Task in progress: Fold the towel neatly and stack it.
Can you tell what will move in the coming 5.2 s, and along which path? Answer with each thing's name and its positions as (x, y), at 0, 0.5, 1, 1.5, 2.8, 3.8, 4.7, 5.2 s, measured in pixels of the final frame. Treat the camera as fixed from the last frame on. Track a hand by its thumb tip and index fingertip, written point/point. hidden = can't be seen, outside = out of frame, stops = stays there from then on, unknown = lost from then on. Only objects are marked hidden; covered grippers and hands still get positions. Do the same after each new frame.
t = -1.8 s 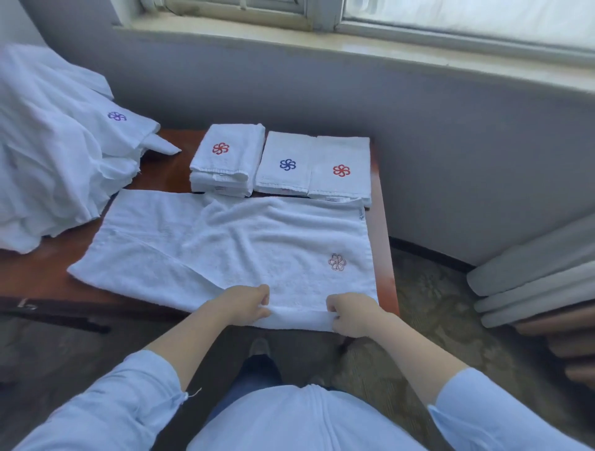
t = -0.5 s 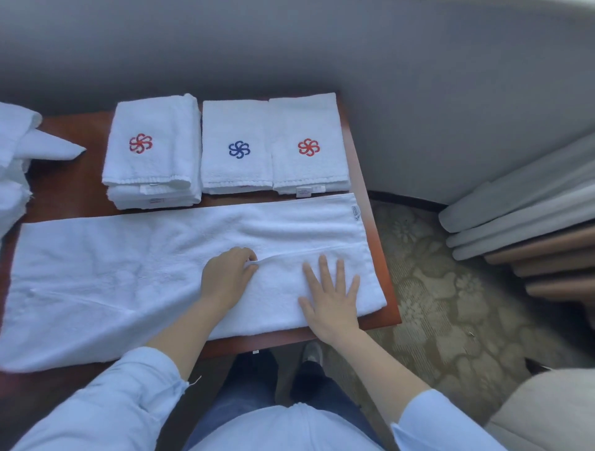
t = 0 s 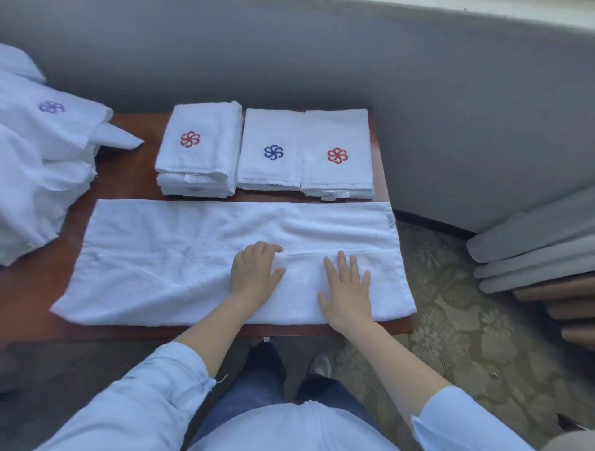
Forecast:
white towel with red flower: (237, 262) (244, 268) (229, 264) (211, 262) (219, 263) (196, 292) (203, 303) (203, 290)
left hand: (283, 264)/(279, 247) (157, 284)/(158, 274) (100, 277)/(114, 252) (84, 253)/(88, 254) (116, 215)/(125, 195) (47, 258)/(52, 261) (166, 306)/(182, 286) (271, 255)/(281, 246)
right hand: (321, 289)/(329, 255) (209, 284)/(204, 264) (156, 274)/(161, 274) (139, 250)/(137, 254) (180, 219)/(180, 205) (162, 265)/(156, 259) (230, 315)/(227, 287) (330, 263)/(326, 242)

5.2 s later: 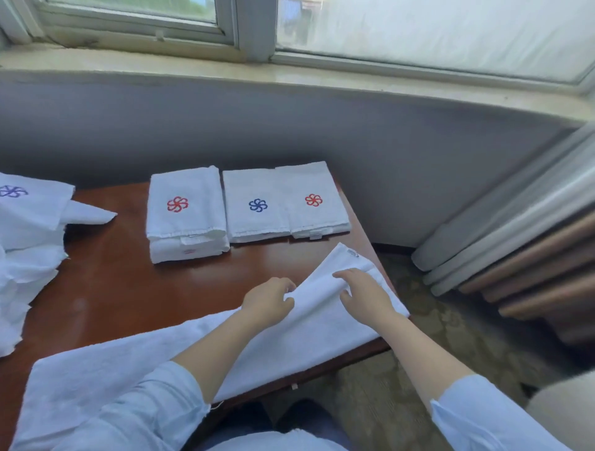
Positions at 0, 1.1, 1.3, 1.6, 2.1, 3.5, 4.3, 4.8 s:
white towel with red flower: (228, 349) (268, 333) (271, 337) (258, 342) (268, 337) (246, 347) (248, 346) (278, 339)
left hand: (289, 295)/(293, 285) (314, 301)/(315, 297) (321, 312)/(325, 309) (333, 337)/(333, 323) (314, 330)/(310, 315) (73, 391)/(31, 368) (72, 370)/(49, 355) (205, 335)/(204, 309)
right hand: (344, 289)/(334, 272) (364, 258)/(360, 263) (379, 277)/(376, 282) (394, 319)/(380, 312) (355, 305)/(341, 300) (156, 388)/(139, 351) (139, 384)/(136, 357) (198, 330)/(193, 334)

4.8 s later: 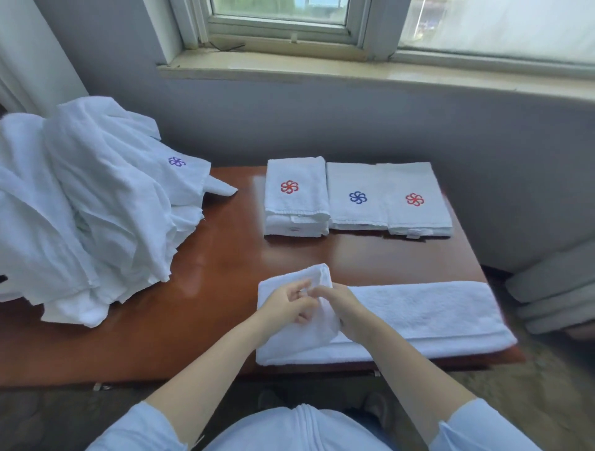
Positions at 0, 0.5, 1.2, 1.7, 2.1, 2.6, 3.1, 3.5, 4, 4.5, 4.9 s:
white towel with red flower: (381, 321) (393, 320) (359, 313) (348, 313) (341, 316) (349, 315) (357, 312) (335, 311) (293, 306) (278, 313) (281, 313)
left hand: (314, 302)/(311, 281) (329, 327)/(325, 295) (306, 337)/(288, 286) (299, 312)/(291, 278) (386, 320)/(392, 295) (430, 325)/(433, 305) (436, 288)/(439, 301) (394, 280)/(391, 283) (269, 284)/(272, 288) (232, 293)/(217, 269) (266, 340)/(276, 287)
right hand: (309, 296)/(302, 299) (366, 309)/(367, 288) (323, 335)/(323, 287) (335, 323)/(334, 289) (423, 318)/(435, 292) (451, 313)/(449, 306) (446, 299)/(461, 301) (423, 277)/(411, 269) (323, 279)/(316, 277) (303, 313)/(308, 289) (284, 326)/(306, 290)

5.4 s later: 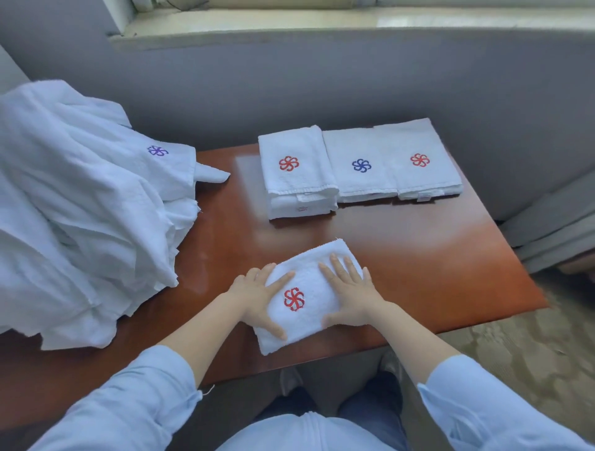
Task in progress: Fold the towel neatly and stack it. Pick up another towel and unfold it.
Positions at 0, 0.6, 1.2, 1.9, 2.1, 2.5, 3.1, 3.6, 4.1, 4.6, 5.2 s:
white towel with red flower: (307, 295) (340, 296) (347, 303) (389, 179) (382, 153) (364, 152) (355, 163) (354, 148) stops
left hand: (286, 335)/(292, 269) (311, 303)/(316, 283) (313, 316)/(321, 281) (365, 199)/(371, 153) (364, 169)/(367, 125) (351, 161)/(351, 128) (343, 164)/(338, 144) (303, 172)/(289, 144) (52, 245)/(20, 199) outside outside
right hand: (322, 320)/(322, 261) (364, 299)/(384, 275) (371, 319)/(374, 282) (426, 189)/(425, 145) (422, 154)/(415, 115) (399, 147)/(391, 117) (387, 160)/(380, 140) (333, 156)/(312, 132) (131, 198)/(92, 159) (2, 176)/outside (39, 133)/(46, 134)

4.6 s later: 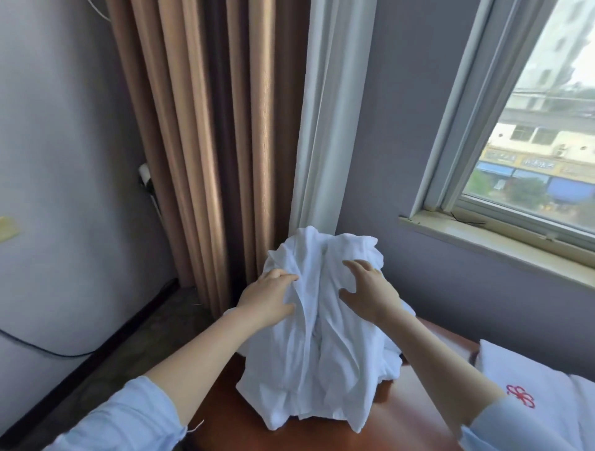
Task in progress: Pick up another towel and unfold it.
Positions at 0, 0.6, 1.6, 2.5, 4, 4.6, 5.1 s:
white towel with dark blue flower: (346, 321) (351, 312) outside outside outside outside outside
white towel with purple flower: hidden hidden (382, 317) (449, 438) (382, 391) stops
left hand: (295, 300)/(298, 271) (322, 272)/(330, 253) (465, 348)/(465, 349) outside outside outside outside
right hand: (342, 288)/(346, 256) (359, 267)/(359, 268) (580, 389)/(579, 396) outside outside outside outside

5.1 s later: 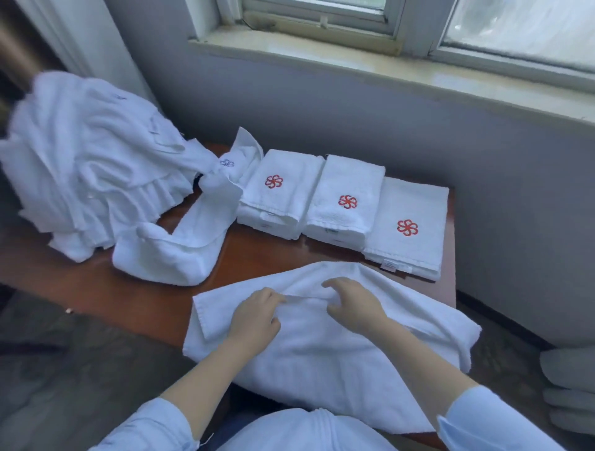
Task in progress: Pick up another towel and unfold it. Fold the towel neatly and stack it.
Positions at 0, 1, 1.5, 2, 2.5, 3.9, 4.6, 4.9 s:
white towel with dark blue flower: (330, 339) (304, 319) (295, 313) (286, 313) (298, 324) (278, 313) (292, 315) (299, 314)
left hand: (273, 316)/(285, 297) (200, 247)/(202, 245) (209, 265)/(232, 248) (196, 223)/(205, 225) (212, 282)/(211, 279) (286, 287)/(299, 276) (314, 287)/(329, 278) (339, 286)/(335, 278)
right hand: (331, 303)/(323, 282) (270, 273)/(269, 246) (268, 254)/(268, 252) (270, 233)/(267, 231) (264, 289)/(263, 286) (352, 316)/(358, 300) (403, 314)/(400, 300) (412, 309)/(405, 302)

